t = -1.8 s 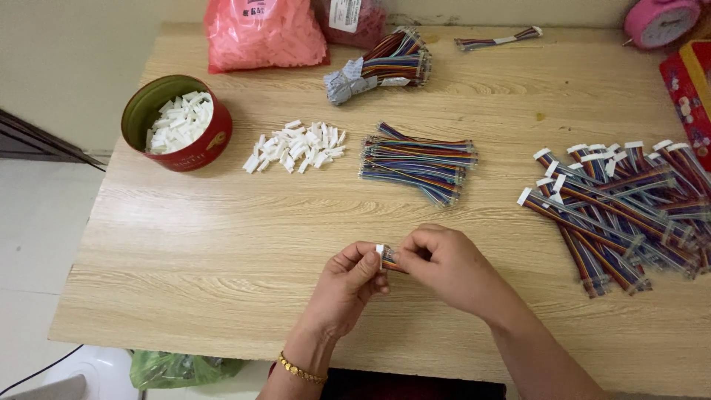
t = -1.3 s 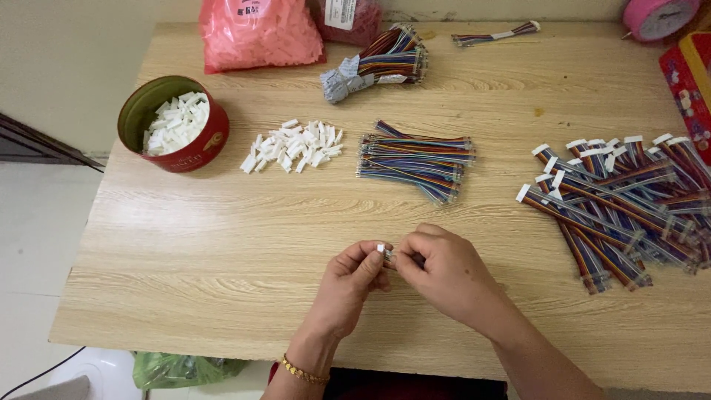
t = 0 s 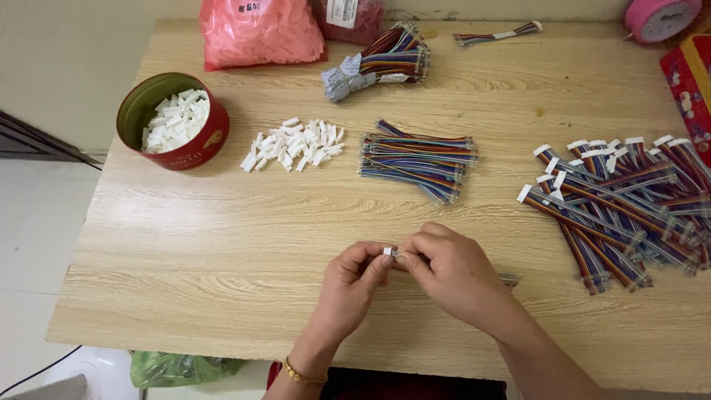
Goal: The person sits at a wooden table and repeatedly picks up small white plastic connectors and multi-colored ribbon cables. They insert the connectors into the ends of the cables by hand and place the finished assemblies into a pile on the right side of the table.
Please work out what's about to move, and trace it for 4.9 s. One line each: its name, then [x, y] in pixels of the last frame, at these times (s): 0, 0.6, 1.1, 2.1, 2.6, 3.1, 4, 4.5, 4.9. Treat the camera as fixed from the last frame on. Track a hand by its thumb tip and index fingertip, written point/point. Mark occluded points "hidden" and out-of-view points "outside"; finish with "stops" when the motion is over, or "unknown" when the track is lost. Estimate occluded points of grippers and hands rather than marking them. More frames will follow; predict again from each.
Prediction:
rainbow ribbon cable with white connector: [398, 260] [400, 261] [394, 258] [569, 190] hidden hidden hidden hidden hidden
rainbow ribbon cable: hidden hidden hidden hidden [434, 141] [464, 136] [364, 198] [362, 208] [358, 209]
left hand: [390, 260]/[396, 255] [389, 257]/[398, 250] [378, 250]/[391, 250] [335, 242]/[342, 225] [369, 272]/[370, 255] [385, 267]/[390, 253] [400, 231]/[412, 230] [385, 224]/[397, 226] [379, 224]/[392, 225]
right hand: [402, 258]/[410, 259] [401, 259]/[409, 258] [396, 258]/[405, 261] [547, 199]/[560, 193] [500, 168]/[480, 142] [520, 145]/[509, 142] [420, 225]/[413, 219] [418, 230]/[411, 224] [415, 228]/[410, 223]

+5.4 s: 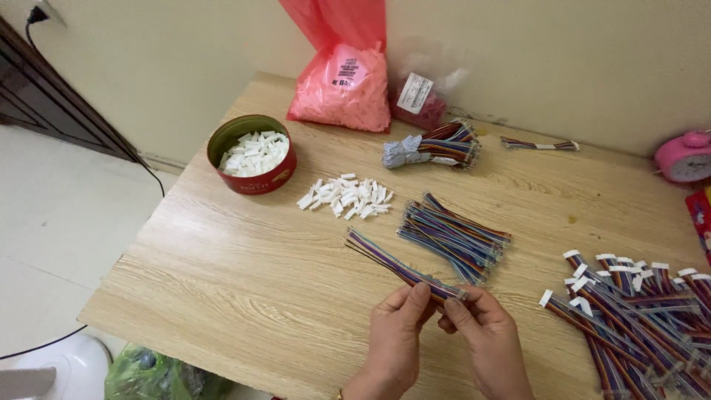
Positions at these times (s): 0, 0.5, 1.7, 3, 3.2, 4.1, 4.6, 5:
rainbow ribbon cable: [402, 270] [406, 276] [436, 311] [440, 307] [446, 312] [435, 306] [441, 310] [447, 316]
left hand: [422, 286]/[434, 294] [397, 274]/[408, 280] [420, 297]/[423, 304] [431, 307]/[437, 303] [428, 305]/[437, 304] [421, 300]/[430, 305] [385, 262]/[378, 267] [358, 219]/[350, 215]
right hand: [453, 303]/[448, 295] [455, 306]/[452, 296] [443, 307]/[442, 297] [433, 319]/[423, 313] [434, 323]/[427, 323] [431, 319]/[422, 322] [432, 315]/[425, 316] [436, 319]/[431, 325]

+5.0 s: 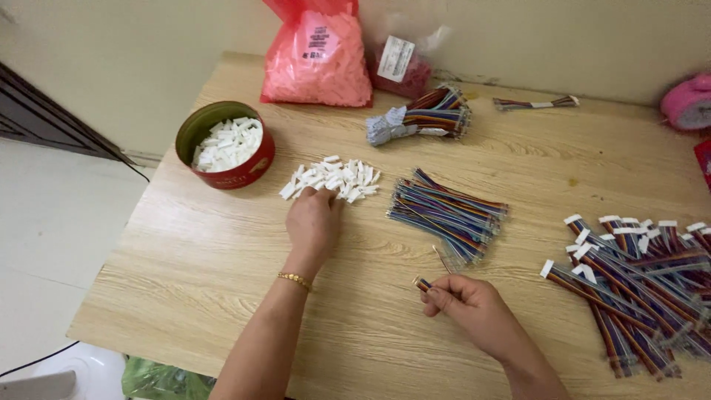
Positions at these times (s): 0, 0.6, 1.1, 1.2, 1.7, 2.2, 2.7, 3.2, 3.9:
rainbow ribbon cable: [444, 289] [444, 301] [447, 305] [449, 306] [464, 319] [465, 322] [466, 324] stops
left hand: [342, 200]/[333, 196] [406, 311]/[407, 307] [400, 302]/[409, 294] [392, 297]/[403, 286] [394, 298]/[405, 283] [395, 301]/[408, 286] stops
right hand: [432, 294]/[428, 301] [428, 303]/[421, 312] [429, 307]/[422, 316] [430, 309]/[421, 315] [432, 324]/[432, 333] [428, 325]/[432, 337] [427, 325]/[430, 336] [423, 322]/[431, 336] [429, 326]/[431, 335]

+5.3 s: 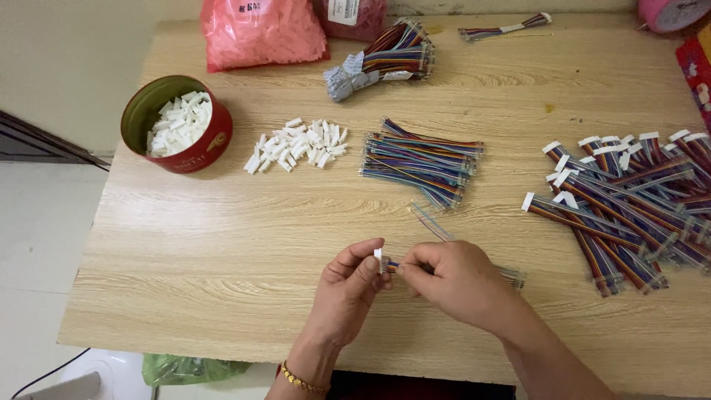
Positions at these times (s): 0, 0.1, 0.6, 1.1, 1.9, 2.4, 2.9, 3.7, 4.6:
rainbow ribbon cable: [440, 268] [440, 264] [440, 268] [448, 264] [445, 263] [441, 264] [406, 247] [405, 238] [383, 240]
white plastic connector: [379, 260] [377, 260] [380, 259] [386, 256] [380, 255] [386, 247] [347, 242] [337, 229] [349, 207]
left hand: [372, 260]/[381, 244] [372, 262]/[380, 245] [375, 263]/[382, 245] [384, 261]/[390, 245] [371, 255]/[378, 240] [381, 254]/[387, 245] [342, 244]/[350, 235] [334, 242]/[332, 228] [396, 242]/[400, 245]
right hand: [398, 269]/[404, 274] [402, 269]/[406, 278] [399, 273]/[403, 276] [406, 267]/[409, 272] [399, 264]/[404, 273] [396, 257]/[394, 262] [441, 248]/[438, 233] [443, 234]/[443, 237] [419, 251]/[418, 251]

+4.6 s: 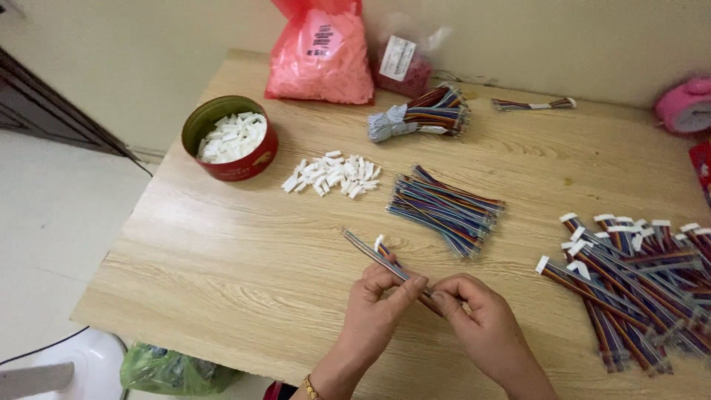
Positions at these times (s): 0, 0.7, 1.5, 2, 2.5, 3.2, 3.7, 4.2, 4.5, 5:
rainbow ribbon cable: [407, 280] [427, 296] [423, 291] [424, 299] [425, 309] [438, 323] [437, 317] [440, 313] [438, 317] [428, 312]
white plastic connector: [379, 242] [370, 265] hidden hidden hidden hidden hidden [409, 296] [408, 298] [404, 302]
left hand: [421, 284]/[423, 288] [393, 270]/[397, 282] [393, 270]/[412, 276] [408, 283]/[413, 286] [410, 283]/[412, 294] [403, 290]/[415, 278] [409, 302]/[423, 282] [396, 293]/[394, 272] [404, 299]/[410, 303] [396, 294]/[407, 297]
right hand: [438, 297]/[437, 297] [459, 293]/[459, 277] [428, 294]/[429, 297] [433, 299]/[433, 306] [433, 300]/[431, 305] [433, 295]/[432, 300] [433, 296]/[430, 299] [437, 298]/[434, 304] [434, 302]/[433, 307] [427, 308]/[433, 311]

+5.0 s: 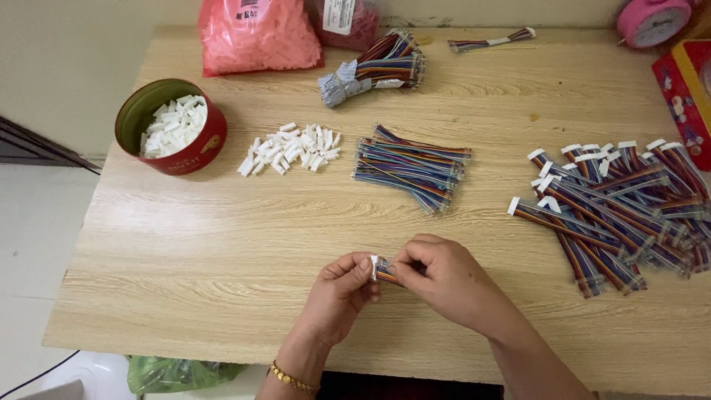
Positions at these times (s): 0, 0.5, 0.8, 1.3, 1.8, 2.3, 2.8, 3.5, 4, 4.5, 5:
rainbow ribbon cable: [398, 272] [394, 268] [393, 267] [392, 266] [397, 271] [398, 268] [400, 270] [398, 272] [399, 270] [404, 273] [562, 213]
white plastic connector: [374, 267] [373, 263] [374, 260] [374, 261] [378, 266] [379, 258] [383, 262] [383, 263] [381, 262] [386, 259] [506, 192]
left hand: [365, 260]/[377, 261] [366, 260]/[376, 260] [369, 261]/[381, 256] [369, 260]/[380, 259] [371, 260]/[383, 263] [378, 261]/[387, 262] [380, 265]/[390, 263] [383, 267]/[390, 262] [378, 263]/[387, 257] [383, 266]/[391, 258] [367, 257]/[370, 241]
right hand: [393, 269]/[400, 271] [392, 267]/[400, 268] [392, 264]/[401, 266] [392, 263]/[402, 268] [396, 265]/[405, 266] [397, 261]/[407, 264] [397, 265]/[408, 265] [394, 266]/[402, 265] [394, 266]/[400, 265] [395, 267]/[400, 267] [514, 193]/[517, 191]

